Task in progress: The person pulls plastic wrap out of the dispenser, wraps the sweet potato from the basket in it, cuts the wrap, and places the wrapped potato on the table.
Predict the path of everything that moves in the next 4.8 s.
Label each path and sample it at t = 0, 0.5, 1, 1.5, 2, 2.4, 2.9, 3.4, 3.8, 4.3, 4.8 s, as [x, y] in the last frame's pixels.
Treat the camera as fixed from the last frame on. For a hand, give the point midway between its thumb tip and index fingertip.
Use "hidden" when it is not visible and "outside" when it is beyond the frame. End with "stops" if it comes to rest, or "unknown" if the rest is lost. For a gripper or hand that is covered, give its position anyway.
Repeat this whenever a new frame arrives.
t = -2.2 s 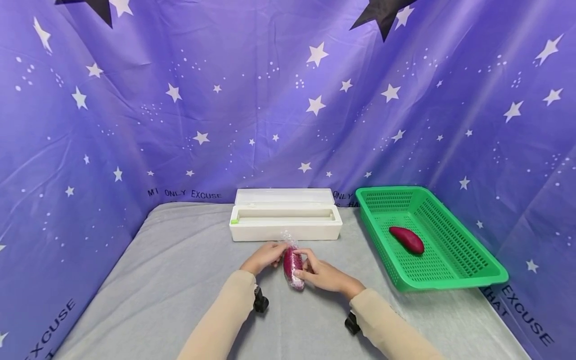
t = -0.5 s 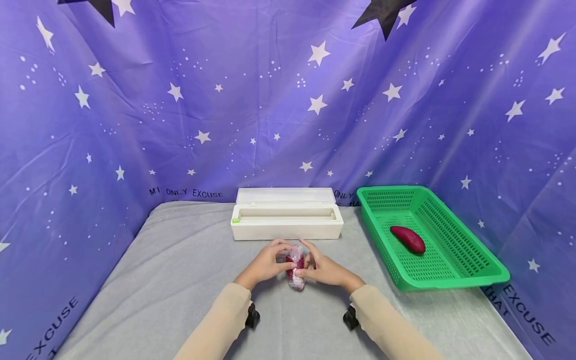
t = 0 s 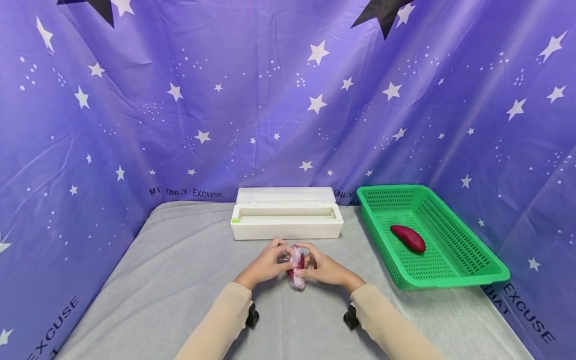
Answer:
left hand: [299, 263] [300, 269] [298, 270] [297, 274] [295, 274] [298, 269] [296, 268] [298, 263] [297, 263] [296, 265] [291, 265]
right hand: [301, 260] [301, 261] [303, 261] [302, 263] [302, 268] [303, 270] [303, 271] [302, 270] [301, 266] stops

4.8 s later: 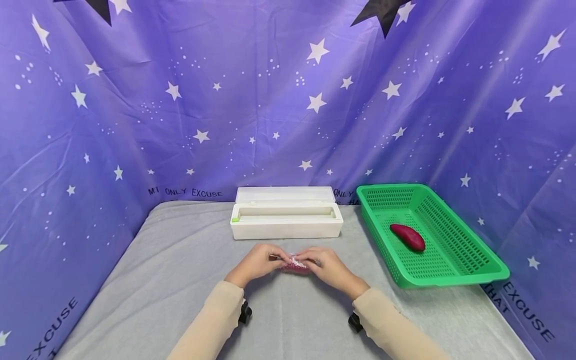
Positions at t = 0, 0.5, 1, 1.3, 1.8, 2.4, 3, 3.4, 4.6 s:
plastic-wrapped purple sweet potato: [295, 265] [294, 262] [294, 257] [295, 255] [299, 256] [295, 259] [276, 258] [264, 253] [203, 237]
left hand: [291, 265] [291, 258] [291, 258] [293, 255] [296, 256] [291, 257] [270, 254] [254, 249] [188, 235]
right hand: [303, 262] [302, 264] [303, 256] [304, 254] [303, 263] [300, 268] [293, 258] [283, 253] [224, 243]

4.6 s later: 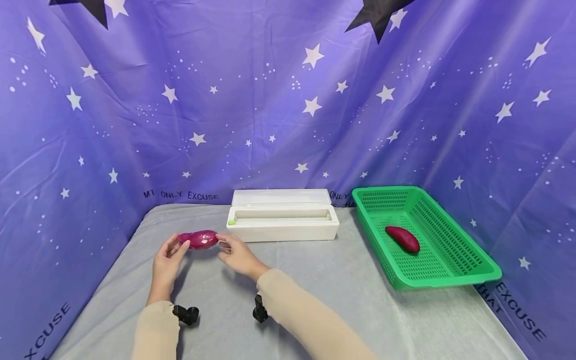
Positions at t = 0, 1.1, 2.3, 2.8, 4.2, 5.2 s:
left hand: [184, 238] [184, 243] [208, 228] [234, 223] [248, 222] [248, 217]
right hand: [220, 246] [220, 253] [262, 240] [300, 229] [330, 220] [333, 216]

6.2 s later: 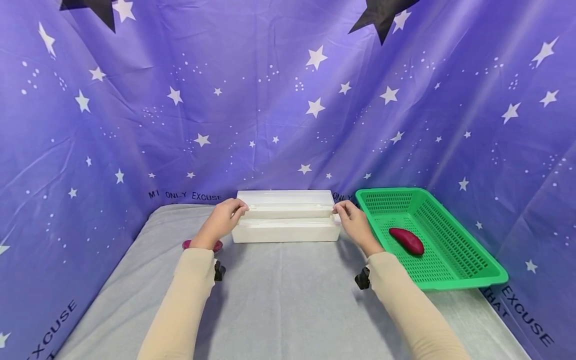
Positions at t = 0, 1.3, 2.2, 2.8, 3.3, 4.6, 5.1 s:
clear plastic wrap sheet: [291, 211] [290, 204] [291, 198] [292, 194] [293, 192] [294, 203] [294, 214]
left hand: [249, 210] [246, 198] [243, 186] [241, 179] [239, 175] [243, 190] [252, 204]
right hand: [341, 208] [347, 197] [356, 184] [361, 178] [365, 173] [367, 187] [360, 195]

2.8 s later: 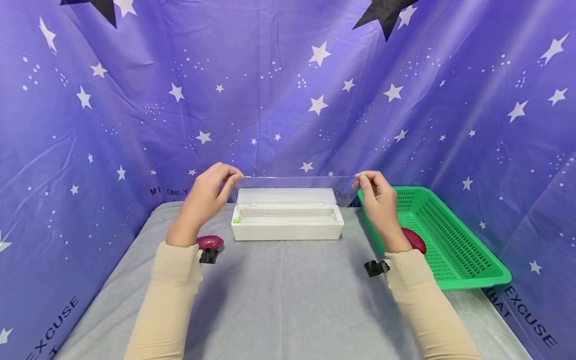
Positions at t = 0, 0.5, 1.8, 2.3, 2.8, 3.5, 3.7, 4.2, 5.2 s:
clear plastic wrap sheet: [294, 193] [295, 191] [296, 202] [296, 213] [297, 221] [292, 240] [291, 247] [292, 259] [290, 273]
left hand: [243, 177] [241, 173] [244, 188] [253, 202] [250, 213] [248, 252] [249, 261] [250, 276] [249, 303]
right hand: [364, 177] [368, 171] [370, 186] [363, 194] [361, 206] [354, 241] [352, 251] [348, 276] [344, 301]

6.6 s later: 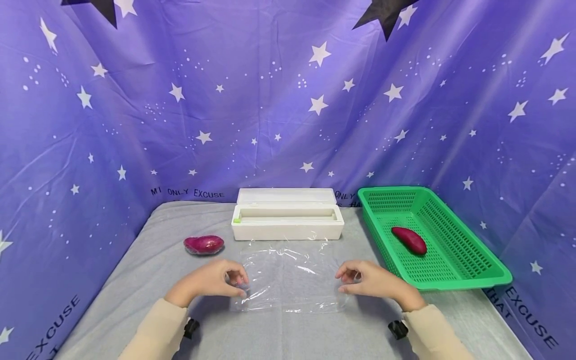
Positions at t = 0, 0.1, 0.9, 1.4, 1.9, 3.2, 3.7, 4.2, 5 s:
bare purple sweet potato: [410, 240] [410, 240] [410, 240] [410, 240] [410, 240] [409, 239] [411, 239] [408, 232] [399, 221]
left hand: [248, 293] [249, 288] [268, 265] [283, 258] [295, 255] [315, 259] [324, 260] [330, 260] [339, 251]
right hand: [344, 287] [344, 284] [362, 253] [387, 227] [404, 218] [417, 236] [421, 240] [419, 233] [410, 221]

